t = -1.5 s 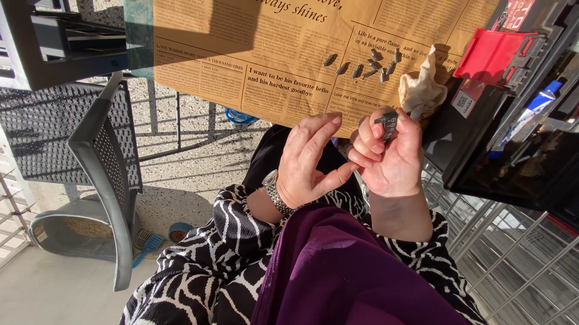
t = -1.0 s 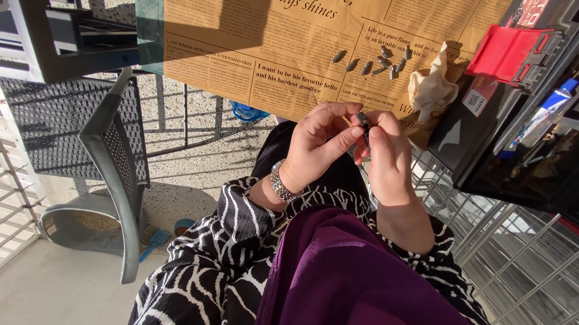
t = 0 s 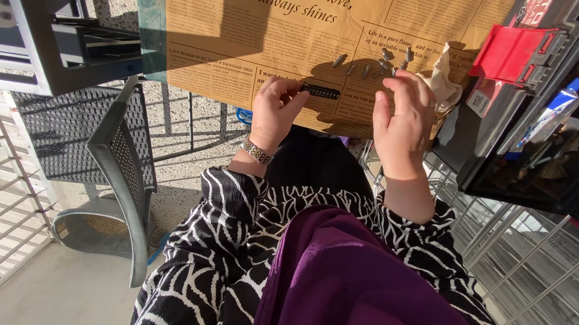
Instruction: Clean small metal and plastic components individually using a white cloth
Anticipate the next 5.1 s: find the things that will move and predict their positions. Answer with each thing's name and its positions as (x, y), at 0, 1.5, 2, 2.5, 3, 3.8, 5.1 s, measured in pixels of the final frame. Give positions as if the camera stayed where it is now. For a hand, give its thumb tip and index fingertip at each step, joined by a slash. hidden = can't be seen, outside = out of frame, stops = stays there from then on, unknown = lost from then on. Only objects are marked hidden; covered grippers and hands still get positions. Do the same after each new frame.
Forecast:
white cloth: (442, 87) (417, 168) outside outside outside outside outside
small metal screwdriver bit: (339, 60) hidden outside outside hidden hidden hidden
left hand: (306, 94)/(299, 88) (411, 167)/(409, 160) (537, 312)/(529, 312) outside outside outside outside
right hand: (382, 92)/(387, 83) (420, 169)/(423, 148) outside outside outside outside outside

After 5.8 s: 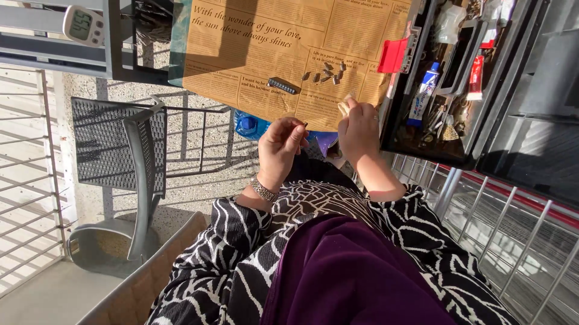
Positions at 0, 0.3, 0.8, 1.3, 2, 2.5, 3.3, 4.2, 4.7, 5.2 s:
white cloth: (345, 107) (357, 78) (359, 83) (359, 83) (359, 83) (359, 83) (359, 83) (359, 83) (359, 83) (362, 76)
small metal screwdriver bit: (304, 125) (291, 108) (287, 101) (283, 79) (275, 75) hidden hidden hidden hidden hidden
left hand: (300, 128)/(300, 127) (288, 113)/(289, 108) (286, 107)/(285, 105) (274, 92)/(265, 84) (267, 85)/(265, 83) (272, 88)/(271, 83) (277, 89)/(278, 85) (274, 87)/(275, 82) (266, 86)/(265, 82) (303, 79)/(297, 76)
right hand: (345, 117)/(350, 99) (344, 91)/(360, 79) (287, 99)/(288, 93) (285, 77)/(285, 74) (279, 74)/(277, 73) (277, 74)/(277, 70) (274, 83)/(277, 71) (280, 86)/(288, 69) (324, 82)/(329, 74) (349, 94)/(362, 77)

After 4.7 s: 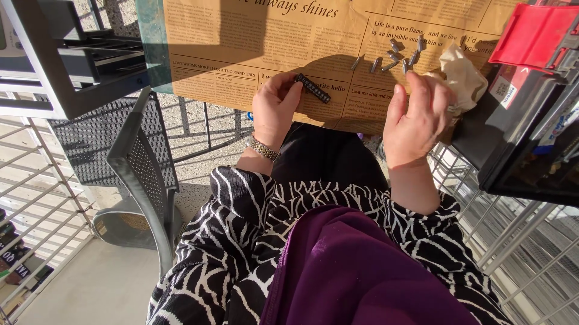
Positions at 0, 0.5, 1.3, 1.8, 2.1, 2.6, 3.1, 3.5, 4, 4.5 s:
white cloth: (460, 79) (460, 68) (408, 138) (414, 124) (410, 146) (404, 152) (397, 162) (386, 167) (394, 164) (389, 175)
small metal screwdriver bit: (356, 63) (356, 63) (380, 104) (399, 136) (400, 135) (416, 132) hidden hidden hidden hidden
left hand: (300, 85)/(296, 79) (356, 70)/(346, 66) (389, 114)/(393, 113) (393, 144)/(395, 143) (400, 140)/(402, 140) (409, 138)/(405, 131) (401, 153)/(403, 145) (398, 147)/(403, 138) (389, 154)/(390, 145) (392, 171)/(396, 157)
right hand: (399, 88)/(409, 75) (427, 91)/(459, 70) (422, 126)/(409, 109) (425, 104)/(425, 100) (426, 135)/(423, 130) (412, 137)/(414, 130) (401, 137)/(401, 134) (394, 145)/(392, 140) (395, 148)/(400, 150) (411, 148)/(396, 161)

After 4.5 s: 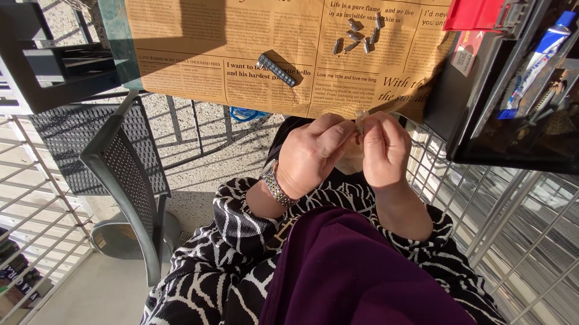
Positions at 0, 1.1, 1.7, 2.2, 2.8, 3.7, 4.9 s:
black plastic bit holder: (277, 70) (277, 70) (277, 70) (281, 73) (280, 88) (286, 98) (289, 99)
white cloth: (354, 146) (435, 59) (401, 64) stops
small metal screwdriver bit: hidden (323, 100) (315, 85) (301, 69) (309, 94) hidden hidden
left hand: (353, 139)/(357, 125) (317, 108)/(324, 110) (309, 103)/(304, 91) (298, 82)/(262, 52) (308, 106)/(239, 79) (321, 119)/(270, 97) (318, 124)/(280, 103)
right hand: (374, 118)/(363, 134) (389, 50)/(385, 28) (315, 88)/(314, 80) (302, 74)/(302, 69) (314, 92)/(312, 84) (300, 99)/(300, 93) (303, 102)/(305, 102)

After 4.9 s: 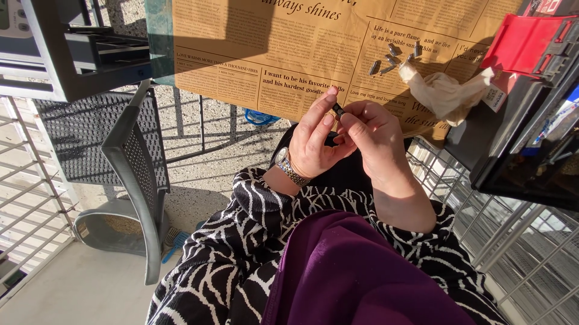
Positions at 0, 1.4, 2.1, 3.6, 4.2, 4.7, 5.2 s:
black plastic bit holder: (337, 111) (324, 78) (318, 76) stops
white cloth: (445, 94) (470, 92) (449, 102) (409, 175) (437, 136) (439, 82) (440, 100)
small metal screwdriver bit: (375, 68) (375, 68) hidden hidden (418, 132) (379, 111) (366, 106)
left hand: (360, 138)/(333, 115) (348, 90)/(328, 59) (397, 86)/(400, 85) (426, 159)/(435, 148) (400, 129)/(399, 130) (365, 115)/(365, 113) (355, 108)/(357, 109)
right hand: (344, 115)/(344, 114) (405, 91)/(417, 77) (441, 113)/(437, 100) (433, 136)/(420, 145) (440, 131)/(439, 128) (452, 94)/(453, 91) (371, 104)/(369, 100)

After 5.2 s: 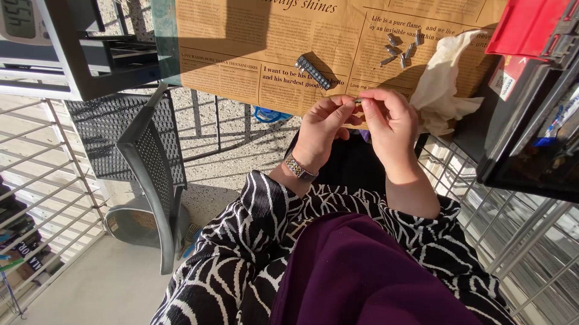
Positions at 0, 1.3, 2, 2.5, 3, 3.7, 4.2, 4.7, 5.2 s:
black plastic bit holder: (313, 73) (324, 85) (333, 97) (337, 98) (332, 94) (316, 68) stops
white cloth: (443, 90) (443, 90) (443, 90) (443, 90) (443, 90) (431, 82) (388, 162) (430, 271) outside
small metal screwdriver bit: (358, 100) (326, 68) hidden hidden hidden hidden hidden hidden hidden
left hand: (350, 103)/(353, 104) (346, 104)/(298, 72) (353, 113)/(312, 83) (353, 115)/(312, 87) (354, 111)/(313, 79) (380, 70)/(374, 56) (385, 135)/(394, 121) (455, 310)/(459, 296) outside
right hand: (365, 99)/(363, 95) (332, 72)/(331, 67) (338, 85)/(335, 97) (352, 82)/(337, 97) (355, 83)/(347, 88) (435, 90)/(435, 74) (392, 135)/(391, 118) (440, 216)/(430, 210) outside

